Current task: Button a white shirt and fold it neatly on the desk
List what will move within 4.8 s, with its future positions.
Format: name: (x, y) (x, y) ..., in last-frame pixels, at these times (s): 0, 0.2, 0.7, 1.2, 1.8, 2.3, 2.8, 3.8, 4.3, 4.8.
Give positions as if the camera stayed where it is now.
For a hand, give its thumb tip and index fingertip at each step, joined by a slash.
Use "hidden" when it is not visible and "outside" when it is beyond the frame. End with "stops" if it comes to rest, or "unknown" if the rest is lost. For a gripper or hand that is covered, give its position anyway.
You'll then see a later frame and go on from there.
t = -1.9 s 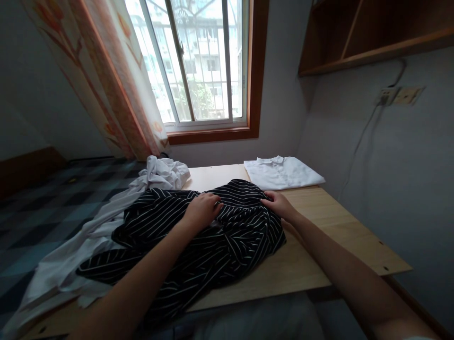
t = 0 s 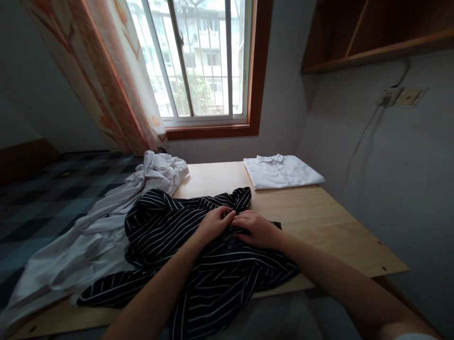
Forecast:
black shirt with white stripes: (202, 247) (206, 251) (203, 254) (209, 253) (236, 263) (286, 272) (245, 262) (237, 258) (234, 251) (237, 254)
left hand: (235, 213)/(234, 213) (234, 222)/(234, 216) (226, 236)/(235, 230) (209, 204)/(210, 200) (238, 235)/(243, 219) (247, 233)/(246, 248) (210, 172)/(206, 174) (199, 194)/(198, 192) (229, 194)/(230, 187) (240, 221)/(242, 206)
right hand: (236, 237)/(229, 230) (247, 211)/(240, 212) (246, 211)/(230, 207) (265, 201)/(260, 200) (285, 204)/(282, 203) (303, 183)/(291, 175) (249, 174)/(250, 174) (250, 181)/(247, 176) (246, 175)/(244, 169) (259, 194)/(266, 194)

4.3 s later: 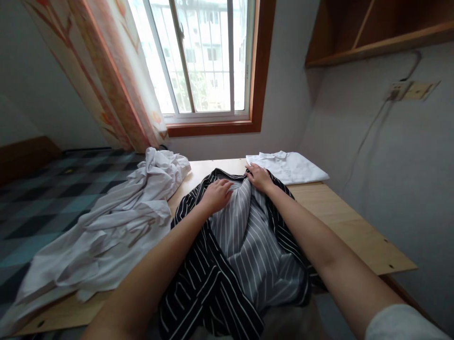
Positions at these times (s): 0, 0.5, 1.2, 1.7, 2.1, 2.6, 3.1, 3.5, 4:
black shirt with white stripes: (238, 247) (240, 251) (243, 258) (243, 254) stops
left hand: (231, 191)/(232, 184) (243, 218)/(245, 203) (250, 213)/(251, 202) (246, 204)/(244, 192) (235, 197)/(235, 186) (238, 194)/(238, 189) (238, 198)/(234, 191) (237, 195)/(234, 192) (232, 202)/(238, 187)
right hand: (248, 172)/(246, 166) (262, 191)/(269, 191) (272, 198)/(275, 200) (258, 173)/(264, 179) (238, 180)/(242, 181) (250, 186)/(243, 184) (258, 196)/(259, 191) (267, 194)/(267, 197) (264, 206)/(260, 197)

